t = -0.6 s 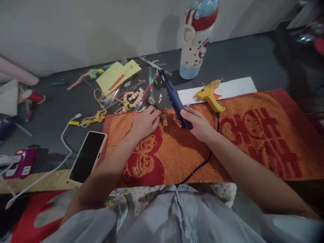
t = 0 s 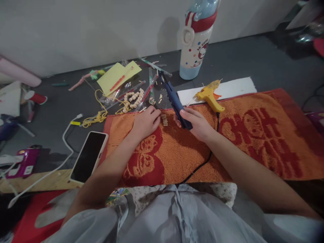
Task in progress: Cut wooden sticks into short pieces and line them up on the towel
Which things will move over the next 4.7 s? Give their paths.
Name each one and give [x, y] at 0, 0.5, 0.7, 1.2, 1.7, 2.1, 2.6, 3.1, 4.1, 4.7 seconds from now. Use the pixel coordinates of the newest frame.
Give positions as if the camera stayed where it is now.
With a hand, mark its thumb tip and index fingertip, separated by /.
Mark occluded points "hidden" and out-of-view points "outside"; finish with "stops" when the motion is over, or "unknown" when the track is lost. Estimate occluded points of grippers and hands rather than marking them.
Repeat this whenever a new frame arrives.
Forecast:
blue cutting pliers: [175, 100] [175, 100] [175, 100] [173, 101] [163, 114] [162, 118] [159, 119] stops
left hand: [159, 117]/[159, 117] [159, 117]/[160, 117] [159, 117]/[159, 117] [156, 113]/[157, 114] [137, 103]/[134, 108] [138, 103]/[131, 101] [140, 107]/[128, 102] [140, 108]/[128, 103] [139, 109]/[131, 106] [142, 109]/[132, 106]
right hand: [179, 111]/[179, 118] [179, 111]/[179, 118] [179, 111]/[179, 119] [178, 113]/[178, 119] [170, 130]/[167, 114] [168, 136]/[165, 119] [169, 137]/[164, 120] [169, 134]/[165, 120] stops

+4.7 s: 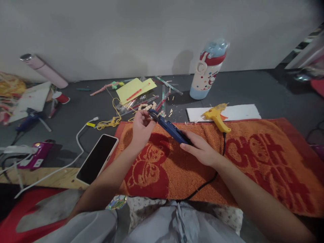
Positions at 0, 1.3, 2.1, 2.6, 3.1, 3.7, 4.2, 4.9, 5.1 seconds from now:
blue cutting pliers: [171, 130] [169, 125] [170, 125] [177, 124] [172, 127] [173, 128] [172, 130] [173, 128] [174, 128]
thin wooden stick: [147, 115] [145, 119] [146, 119] [154, 115] [151, 116] [153, 116] [150, 121] [154, 117] [155, 117]
left hand: [157, 120]/[149, 116] [181, 135]/[176, 130] [180, 133]/[176, 129] [162, 124]/[162, 120] [152, 123]/[154, 127] [157, 119]/[157, 127] [159, 122]/[159, 120] [158, 120]/[158, 128] [158, 121]/[157, 129]
right hand: [179, 145]/[175, 132] [178, 144]/[169, 134] [178, 142]/[169, 133] [183, 136]/[179, 126] [180, 143]/[176, 130] [181, 144]/[177, 128] [182, 147]/[176, 132] [179, 146]/[178, 127] [180, 146]/[179, 126]

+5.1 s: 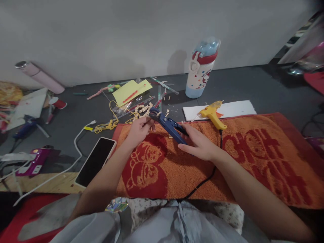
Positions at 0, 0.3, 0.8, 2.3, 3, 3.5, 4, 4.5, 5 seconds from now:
thin wooden stick: [150, 118] [149, 119] [150, 118] [146, 118] [140, 122] [140, 122] [151, 115] [149, 117] [149, 118]
left hand: [154, 122]/[154, 130] [152, 121]/[155, 127] [151, 122]/[157, 124] [167, 130]/[164, 132] [177, 136]/[171, 131] [177, 135]/[171, 130] [156, 124]/[154, 123] [149, 121]/[150, 127] [152, 121]/[154, 125]
right hand: [177, 146]/[175, 126] [178, 146]/[174, 129] [178, 144]/[173, 128] [176, 138]/[171, 127] [172, 143]/[165, 131] [172, 142]/[166, 133] [176, 137]/[172, 128] [175, 143]/[171, 129] [176, 146]/[173, 128]

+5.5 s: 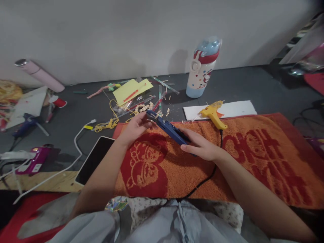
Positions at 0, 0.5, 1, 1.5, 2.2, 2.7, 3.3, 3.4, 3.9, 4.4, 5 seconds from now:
blue cutting pliers: [170, 130] [172, 133] [170, 133] [172, 134] [172, 126] [172, 126] [170, 135] [170, 135] [171, 135] [173, 136] [171, 130]
thin wooden stick: [146, 122] [147, 123] [146, 124] [147, 125] [149, 117] [150, 116] [142, 133] [142, 133] [143, 133] [146, 127] [149, 117]
left hand: [155, 123]/[156, 120] [155, 122]/[156, 120] [156, 124]/[155, 120] [157, 122]/[155, 123] [176, 134]/[171, 127] [165, 127]/[156, 122] [155, 125]/[155, 119] [155, 126]/[155, 120] [156, 127]/[155, 121] [156, 127]/[153, 122] [157, 120]/[152, 121]
right hand: [180, 147]/[172, 131] [180, 149]/[172, 131] [180, 147]/[171, 132] [179, 148]/[171, 136] [177, 140]/[171, 127] [175, 144]/[171, 127] [178, 154]/[169, 136] [178, 154]/[169, 137] [180, 154]/[170, 135] [185, 154]/[173, 145] [177, 148]/[171, 133]

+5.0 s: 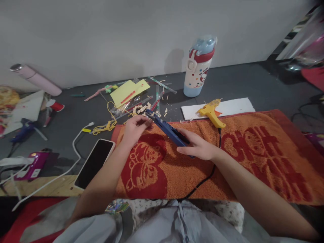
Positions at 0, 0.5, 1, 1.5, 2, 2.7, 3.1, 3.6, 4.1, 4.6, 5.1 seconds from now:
left hand: [154, 121]/[149, 122] [156, 122]/[152, 124] [156, 122]/[151, 124] [154, 122]/[152, 126] [150, 122]/[151, 128] [148, 123]/[153, 130] [148, 122]/[152, 129] stops
right hand: [175, 149]/[169, 134] [174, 149]/[169, 132] [175, 147]/[169, 134] [175, 148]/[170, 132] [174, 145]/[169, 136] [175, 147]/[169, 135] [173, 145]/[170, 138] [175, 147]/[170, 134] [173, 145]/[169, 139] [174, 144]/[170, 140] [176, 141]/[175, 139]

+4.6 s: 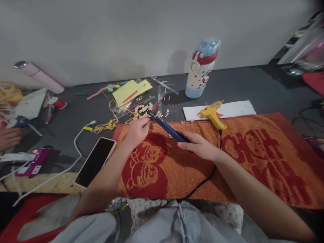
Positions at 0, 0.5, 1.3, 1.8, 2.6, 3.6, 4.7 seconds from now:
blue cutting pliers: [169, 130] [171, 130] [183, 120] stops
thin wooden stick: [150, 119] [151, 122] [157, 136] [164, 127] [163, 128] [166, 125] hidden
left hand: [151, 122]/[152, 130] [151, 122]/[151, 130] [159, 141]/[153, 142] [166, 128]/[165, 128] [163, 130]/[164, 132] [163, 126]/[165, 126] [165, 127]/[167, 128]
right hand: [176, 144]/[171, 140] [178, 141]/[176, 140] [186, 127]/[186, 130] [186, 127]/[186, 131] stops

